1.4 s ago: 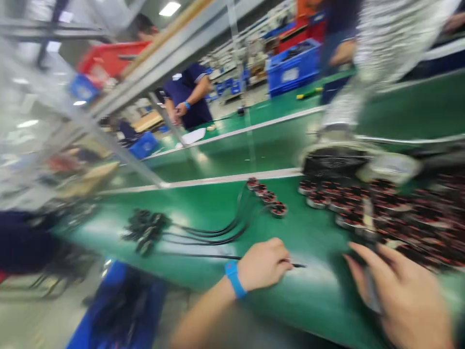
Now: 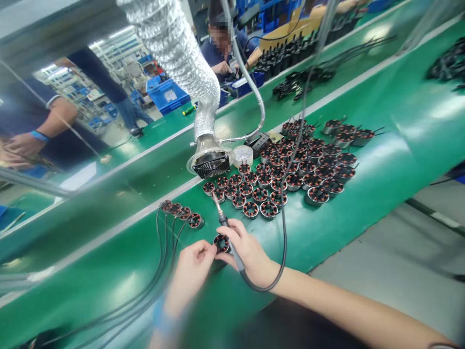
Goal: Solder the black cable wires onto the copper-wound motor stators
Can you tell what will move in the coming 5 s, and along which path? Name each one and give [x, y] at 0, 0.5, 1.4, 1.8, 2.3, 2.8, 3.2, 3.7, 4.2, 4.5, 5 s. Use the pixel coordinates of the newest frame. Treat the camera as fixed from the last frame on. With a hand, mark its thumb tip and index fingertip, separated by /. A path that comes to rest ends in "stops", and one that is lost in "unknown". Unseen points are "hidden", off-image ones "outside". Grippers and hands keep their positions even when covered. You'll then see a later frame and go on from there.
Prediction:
soldering iron: [230, 240] [233, 240] [238, 241] [238, 239] [231, 235] [224, 242] [227, 241] [229, 248] [229, 259] [224, 261] [225, 259]
copper-wound motor stator: [222, 243] [225, 241] [224, 245] [224, 244] [218, 240] [209, 241] stops
black cable: [149, 310] [150, 306] [202, 280] [202, 280] [164, 306] [148, 318] [145, 322] [145, 326] [137, 334] [138, 333] [139, 330]
thin solder wire: [173, 231] [170, 222] [166, 206] [164, 200] [150, 222] [152, 216] [152, 217] [154, 216] [147, 213] [149, 212] [151, 212]
left hand: [221, 245]/[215, 262] [223, 246]/[220, 256] [227, 234]/[225, 242] [227, 238]/[228, 243] [223, 265]/[226, 266] [206, 251]/[210, 248] [206, 251]/[208, 249] [206, 251]/[207, 252] [219, 267]/[219, 271] [218, 264]/[218, 267] [217, 260]/[219, 263]
right hand: [221, 252]/[218, 230] [223, 253]/[220, 230] [224, 251]/[224, 227] [224, 251]/[224, 227] [220, 245]/[216, 225] [211, 243]/[205, 233] [210, 242]/[210, 230] [212, 248]/[210, 238] [218, 260]/[207, 255] [214, 259]/[202, 256] [218, 258]/[204, 254]

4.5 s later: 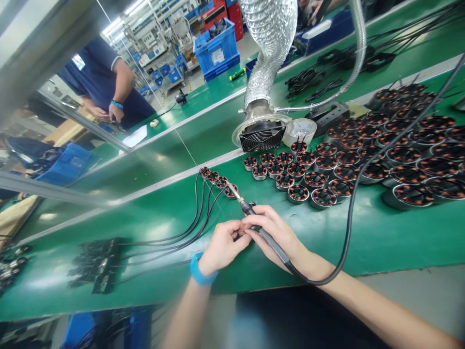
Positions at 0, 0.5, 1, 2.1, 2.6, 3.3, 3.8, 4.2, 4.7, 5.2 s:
soldering iron: [264, 234] [263, 233] [265, 227] [303, 231] [298, 223] [262, 216] [262, 215] [261, 219] [296, 222] [305, 231]
black cable: [183, 263] [184, 261] [186, 258] [190, 254] [191, 254] [189, 252] [188, 253] [187, 253] [189, 252] [191, 251]
thin solder wire: [200, 171] [202, 171] [200, 174] [205, 172] [205, 172] [208, 170] stops
left hand: [254, 235]/[253, 238] [253, 232]/[254, 234] [248, 222]/[248, 226] [245, 213]/[243, 218] stops
right hand: [253, 229]/[242, 223] [254, 231]/[242, 222] [256, 223]/[244, 216] [279, 221]/[270, 226] [278, 214]/[270, 211] [251, 218]/[247, 197] [252, 213]/[243, 200] [252, 216]/[243, 203] [271, 211]/[266, 209] [280, 221]/[273, 224]

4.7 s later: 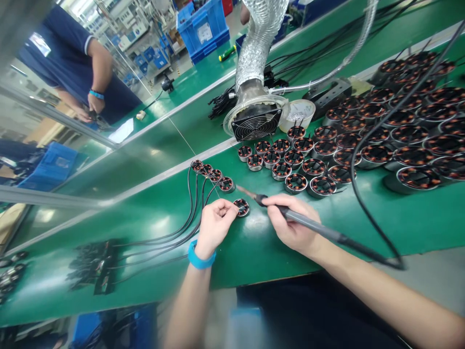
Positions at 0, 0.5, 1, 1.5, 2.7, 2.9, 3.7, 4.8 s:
soldering iron: [294, 216] [305, 225] [311, 220] [279, 218] [259, 217] [256, 219] [307, 222] [307, 219]
thin solder wire: [198, 160] [199, 160] [199, 161] [199, 161] [206, 152] [206, 156] [204, 161] [205, 161]
right hand: [268, 205]/[262, 203] [278, 216]/[270, 220] [284, 210]/[274, 212] [258, 207]/[251, 202] [247, 211]/[235, 201] [247, 212]/[233, 202] [278, 213]/[272, 214] [278, 211]/[272, 212]

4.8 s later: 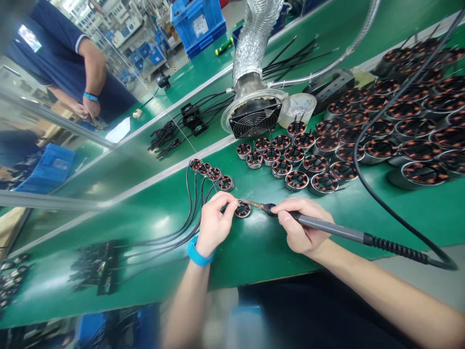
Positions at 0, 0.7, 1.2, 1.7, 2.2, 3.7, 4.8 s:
soldering iron: [309, 221] outside [429, 15] [408, 30] [382, 50] stops
copper-wound motor stator: [243, 208] [243, 208] [243, 208] [242, 209] [244, 213] [268, 225] [264, 221]
black cable: [180, 257] [177, 253] [176, 257] [173, 267] [159, 283] [176, 265] [175, 264]
thin solder wire: [202, 160] [199, 154] [189, 157] [191, 153] [184, 152] [178, 163] [178, 163]
left hand: [236, 202]/[238, 210] [238, 202]/[240, 210] [237, 205]/[240, 212] [244, 207]/[245, 212] [239, 214]/[236, 218] [265, 231]/[254, 230] [250, 224]/[241, 233]
right hand: [279, 211]/[272, 211] [448, 28]/[417, 53] outside/[430, 35] unknown

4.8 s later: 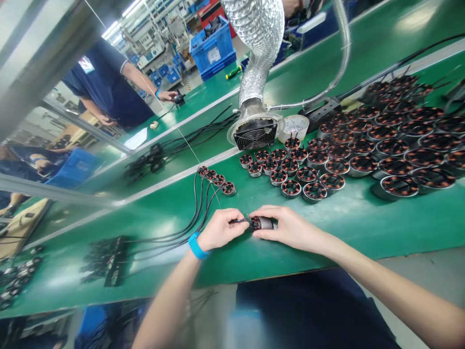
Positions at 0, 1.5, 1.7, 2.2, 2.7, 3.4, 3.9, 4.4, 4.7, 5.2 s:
copper-wound motor stator: [262, 224] [245, 215] [242, 214] [241, 215] [237, 208] [227, 199] [228, 199] [221, 198] [212, 203] [169, 220]
black cable: [182, 252] [179, 247] [181, 245] [182, 245] [184, 268] [186, 256] [176, 242] [174, 238] [172, 246] [135, 259]
bunch of stators with black cables: [216, 179] [216, 179] [216, 179] [216, 179] [216, 179] [218, 177] [217, 176] [213, 175] [207, 181] [172, 201]
left hand: [248, 224]/[240, 231] [240, 209]/[238, 219] [238, 206]/[239, 215] [239, 209]/[238, 220] [225, 234]/[208, 211] [130, 245]/[120, 238] [126, 239]/[119, 232] [124, 237]/[118, 232] [118, 239]/[112, 234] [92, 248]/[87, 244]
right hand: [252, 235]/[248, 221] [243, 221]/[232, 202] [242, 220]/[232, 200] [243, 221]/[232, 204] [240, 214]/[229, 198] [224, 201]/[204, 177] [214, 199]/[195, 174] [206, 196]/[188, 177] [196, 201]/[177, 186] [156, 220]/[139, 209]

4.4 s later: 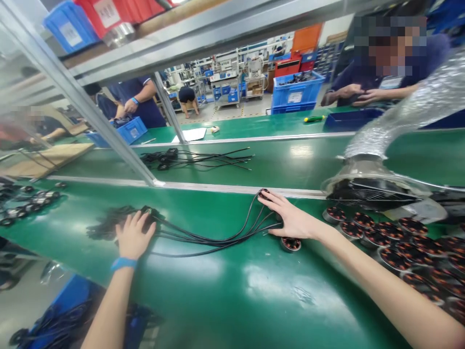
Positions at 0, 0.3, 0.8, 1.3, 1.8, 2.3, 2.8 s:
copper-wound motor stator: [291, 242] [276, 242] [209, 231] [170, 213] [164, 209] stops
black cable: [203, 253] [194, 259] [149, 251] [117, 237] stops
bunch of stators with black cables: [272, 207] [261, 209] [207, 208] [170, 196] [164, 193] stops
left hand: [154, 222]/[150, 213] [146, 221]/[143, 211] [114, 213]/[111, 207] [91, 206]/[88, 203] [78, 206]/[68, 203] [69, 212]/[62, 213] [65, 220]/[64, 222]
right hand: [271, 229]/[259, 199] [255, 228]/[243, 202] [199, 224]/[187, 203] [161, 212]/[152, 196] [167, 175]/[170, 161] [196, 163]/[201, 156] [196, 163]/[200, 159]

